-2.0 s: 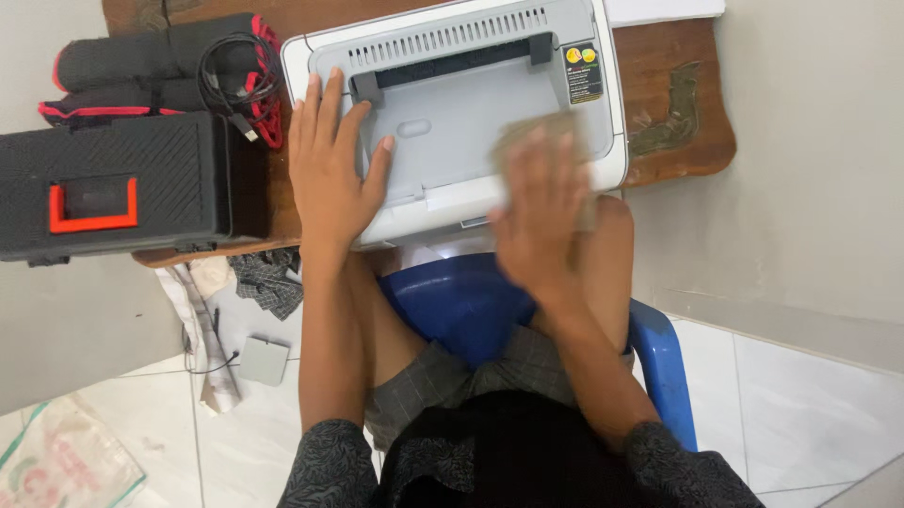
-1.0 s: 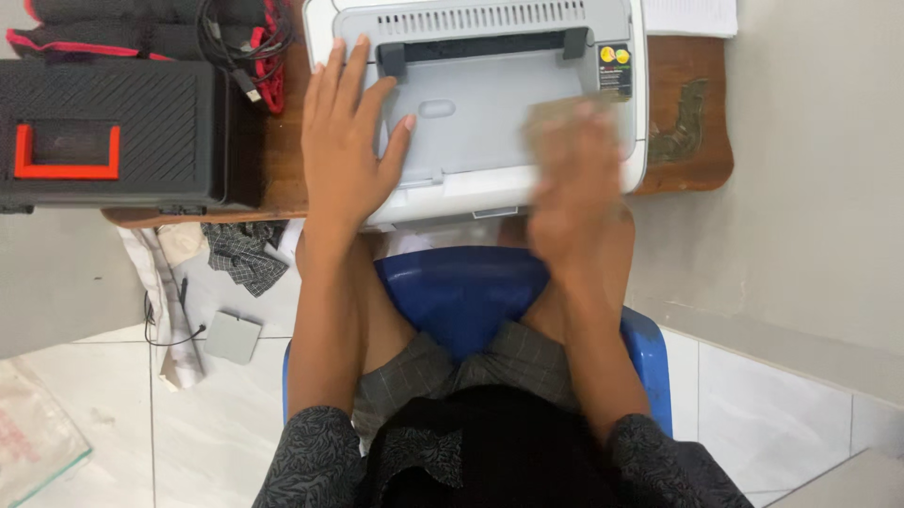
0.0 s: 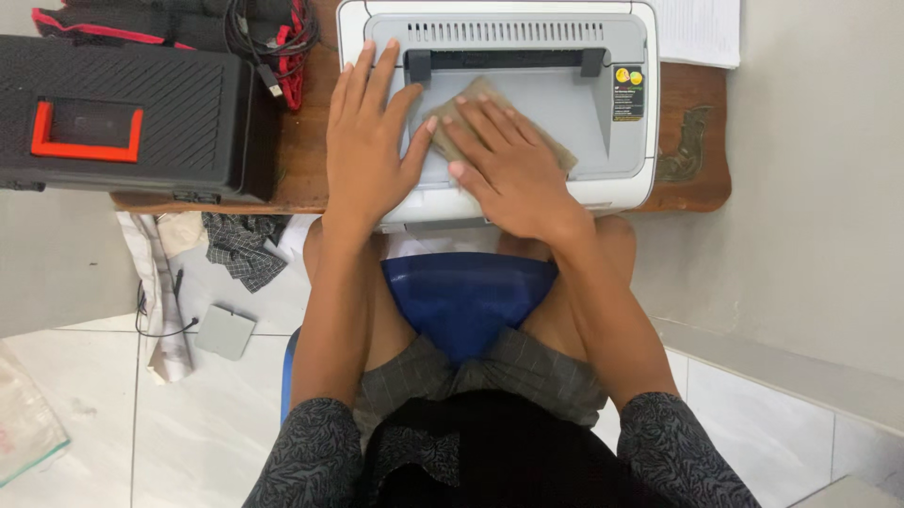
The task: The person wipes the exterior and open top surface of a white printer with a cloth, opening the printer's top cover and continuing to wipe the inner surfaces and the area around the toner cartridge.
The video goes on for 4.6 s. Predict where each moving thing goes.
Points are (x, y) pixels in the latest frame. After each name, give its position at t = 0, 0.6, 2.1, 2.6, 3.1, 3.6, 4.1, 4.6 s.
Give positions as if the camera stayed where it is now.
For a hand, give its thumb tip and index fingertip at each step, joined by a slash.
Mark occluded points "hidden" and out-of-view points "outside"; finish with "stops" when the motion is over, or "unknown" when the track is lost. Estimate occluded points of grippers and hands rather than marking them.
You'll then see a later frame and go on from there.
folded khaki cloth: (497, 137) (573, 129) (480, 147) (476, 158) (474, 135) (473, 138) (402, 154) (541, 11)
left hand: (430, 121)/(418, 89) (431, 121)/(417, 88) (411, 106)/(405, 83) (409, 103)/(403, 79) (400, 98)/(399, 73) (403, 97)/(399, 73) (277, 106)/(309, 51) (446, 129)/(413, 76)
right hand: (465, 158)/(465, 113) (524, 138)/(548, 91) (427, 193)/(432, 124) (432, 191)/(425, 137) (417, 142)/(419, 94) (420, 166)/(421, 107) (361, 200)/(348, 138) (514, 24)/outside

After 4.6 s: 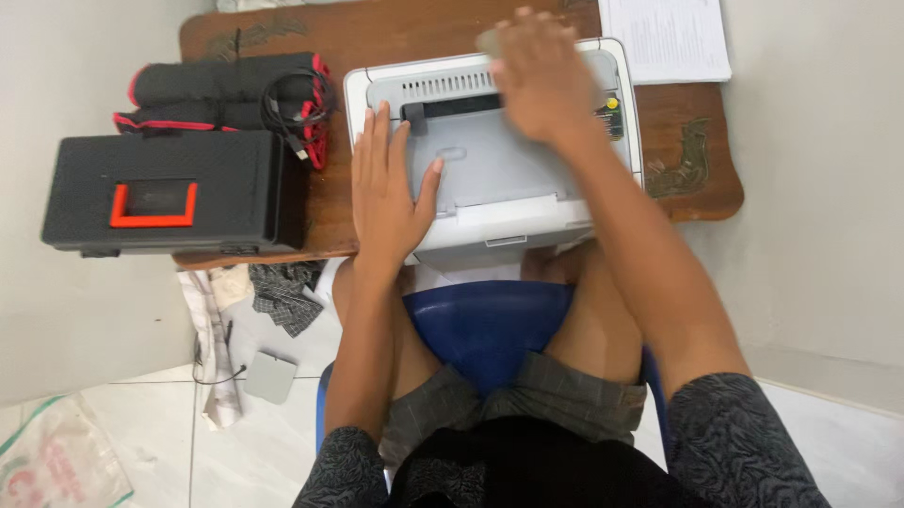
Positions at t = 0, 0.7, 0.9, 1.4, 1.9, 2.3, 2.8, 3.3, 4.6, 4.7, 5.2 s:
folded khaki cloth: (520, 54) (593, 178) (545, 202) (620, 184) (631, 208) (623, 207) (621, 207) (626, 212) (610, 137) (607, 134) (633, 129)
grey printer top cover: (497, 147) (497, 147) (497, 147) (498, 137) (511, 134) (510, 80) (500, 55) (498, 77) stops
left hand: (437, 165)/(404, 124) (480, 216)/(451, 161) (475, 199)/(455, 155) (497, 198)/(519, 167) (494, 155)/(528, 129) (517, 57)/(521, 46) outside (501, 161)/(497, 121) (500, 207)/(472, 178) stops
right hand: (496, 68)/(507, 23) (551, 193)/(580, 147) (502, 224)/(529, 182) (560, 199)/(621, 163) (639, 207)/(651, 182) (640, 214)/(630, 194) (634, 212)/(623, 192) (636, 213)/(627, 194) (586, 151)/(617, 122) (585, 146)/(616, 116) (636, 133)/(654, 100)

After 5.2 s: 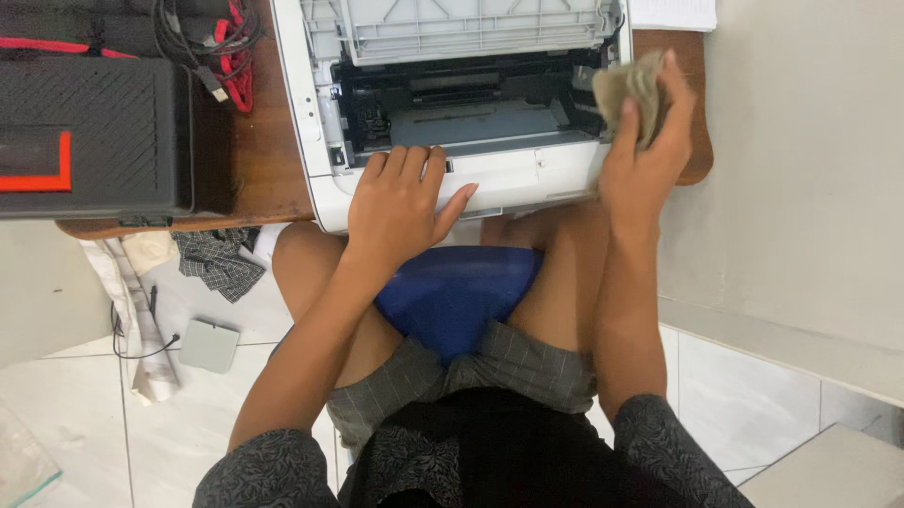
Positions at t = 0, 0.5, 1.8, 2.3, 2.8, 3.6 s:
folded khaki cloth: (629, 96) (610, 71) (611, 71) (611, 62) (610, 62) (616, 58)
right hand: (631, 101)/(656, 63) (587, 106)/(615, 51) (623, 65)/(627, 46) (623, 45)/(632, 32) (625, 55)/(626, 39) (630, 47)/(635, 38)

